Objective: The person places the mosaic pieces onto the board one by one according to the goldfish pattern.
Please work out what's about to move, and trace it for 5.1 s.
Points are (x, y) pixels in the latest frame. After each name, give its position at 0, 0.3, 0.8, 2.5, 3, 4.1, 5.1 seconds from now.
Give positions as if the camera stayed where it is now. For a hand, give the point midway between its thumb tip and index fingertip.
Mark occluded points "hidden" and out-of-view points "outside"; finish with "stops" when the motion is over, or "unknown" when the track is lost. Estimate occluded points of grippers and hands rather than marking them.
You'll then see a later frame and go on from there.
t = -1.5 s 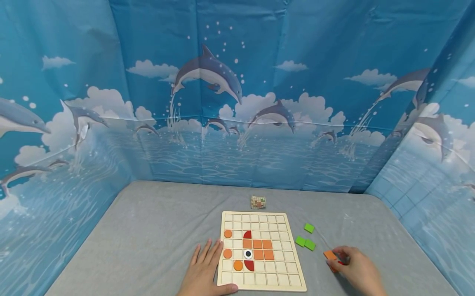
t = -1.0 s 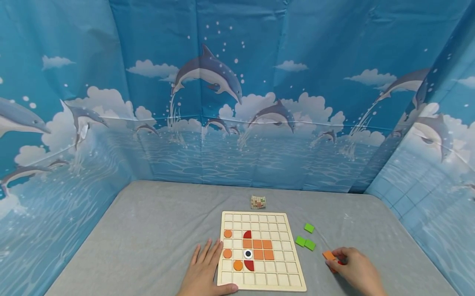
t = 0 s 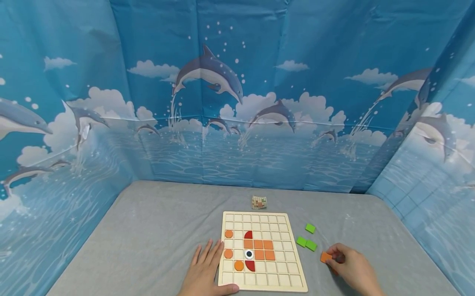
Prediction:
orange square tile: (326, 257) (324, 258) (308, 259) (261, 267) stops
right hand: (334, 260) (332, 259) (314, 260) (268, 264) (268, 263) (273, 264) (328, 264)

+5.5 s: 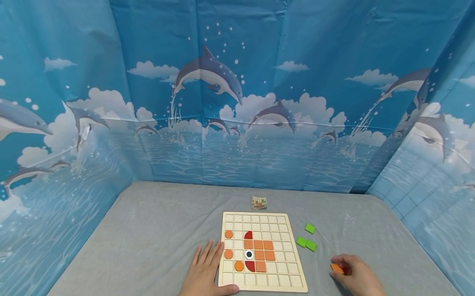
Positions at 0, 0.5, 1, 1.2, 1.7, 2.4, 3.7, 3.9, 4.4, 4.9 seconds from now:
orange square tile: (337, 269) (336, 269) (332, 270) (332, 271) (332, 271) (325, 269) (275, 267) (274, 267) (271, 267) hidden
right hand: (338, 269) (339, 271) (333, 271) (335, 273) (334, 273) (330, 270) (282, 266) stops

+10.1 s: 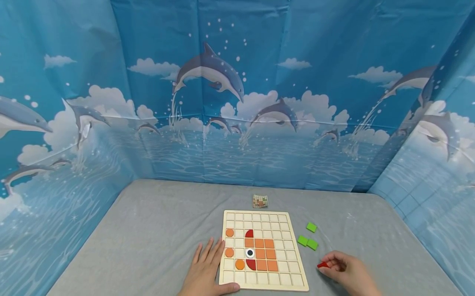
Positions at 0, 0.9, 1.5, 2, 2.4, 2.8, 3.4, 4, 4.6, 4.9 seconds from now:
red quarter-circle tile: (323, 266) (286, 265) (282, 266) stops
right hand: (327, 267) (293, 263) (289, 263) (287, 265) (291, 266) (291, 266) (290, 263) (304, 244) (307, 243) (309, 242)

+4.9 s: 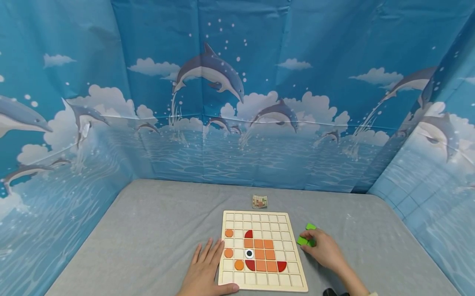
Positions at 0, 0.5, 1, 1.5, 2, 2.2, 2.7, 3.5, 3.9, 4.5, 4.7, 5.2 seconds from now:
green square tile: (303, 241) (303, 241) (302, 242) (301, 243) (300, 241) (296, 236) (283, 229) (274, 226) stops
right hand: (308, 243) (308, 243) (309, 243) (308, 243) (308, 241) (303, 236) (291, 228) (283, 223) stops

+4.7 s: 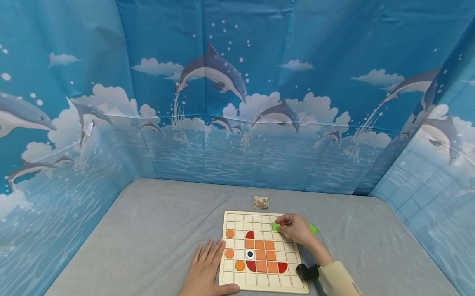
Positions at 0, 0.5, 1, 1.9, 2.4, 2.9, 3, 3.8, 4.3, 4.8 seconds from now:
green square tile: (313, 229) (313, 229) (313, 229) (313, 229) (312, 230) (312, 230) (312, 230) (311, 232) (300, 231) (286, 234)
right hand: (283, 226) (283, 227) (292, 225) (318, 229) (320, 231) (321, 233) (320, 233) (320, 234) (309, 232) (295, 232)

